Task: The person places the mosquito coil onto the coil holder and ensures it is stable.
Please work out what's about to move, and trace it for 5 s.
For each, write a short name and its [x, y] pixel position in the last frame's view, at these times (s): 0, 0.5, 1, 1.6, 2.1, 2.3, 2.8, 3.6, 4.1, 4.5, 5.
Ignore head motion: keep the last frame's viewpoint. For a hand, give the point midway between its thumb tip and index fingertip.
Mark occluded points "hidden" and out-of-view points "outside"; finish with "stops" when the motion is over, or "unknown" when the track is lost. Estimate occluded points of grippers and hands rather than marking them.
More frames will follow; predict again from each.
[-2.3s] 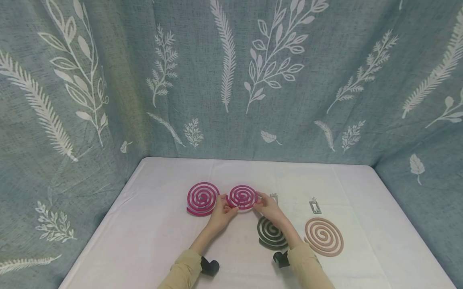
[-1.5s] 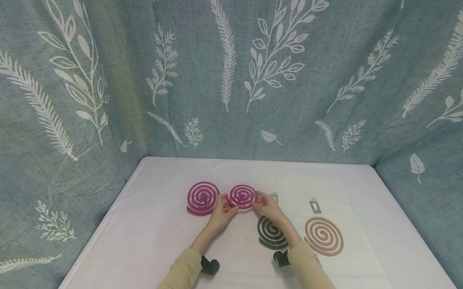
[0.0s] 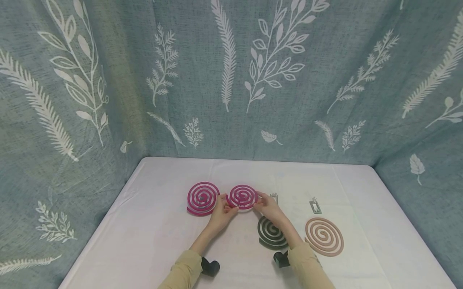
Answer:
left hand: [223, 199] [223, 199] [223, 199] [222, 199] [222, 200] [220, 197] [232, 193] [248, 205] [251, 217] [250, 220] [251, 221]
right hand: [245, 197] [245, 197] [244, 196] [245, 196] [248, 195] [251, 194] [260, 197] [279, 209] [282, 221] [280, 227] [279, 230]

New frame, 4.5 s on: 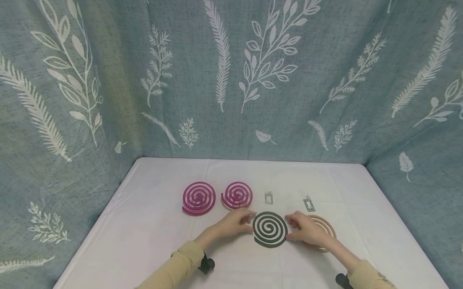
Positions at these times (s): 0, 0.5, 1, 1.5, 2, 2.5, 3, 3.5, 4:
dark green spiral mosquito coil: [270, 229] [270, 229] [270, 229] [270, 229] [270, 229] [269, 228] [270, 228] [271, 223] [273, 209]
left hand: [245, 219] [246, 220] [247, 220] [247, 221] [247, 221] [247, 221] [248, 221] [248, 216] [248, 204]
right hand: [275, 225] [274, 228] [273, 227] [273, 227] [273, 227] [273, 226] [272, 226] [274, 221] [279, 207]

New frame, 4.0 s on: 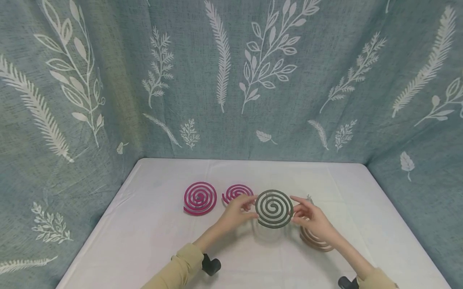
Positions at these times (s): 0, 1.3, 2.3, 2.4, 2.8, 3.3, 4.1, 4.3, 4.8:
dark green spiral mosquito coil: [274, 209] [278, 179] [276, 185] [276, 186] [275, 190] [274, 191] [272, 193] stops
left hand: [249, 204] [252, 179] [253, 185] [253, 186] [253, 191] [254, 196] stops
right hand: [280, 206] [286, 180] [281, 188] [281, 189] [279, 191] [278, 192] [275, 193] stops

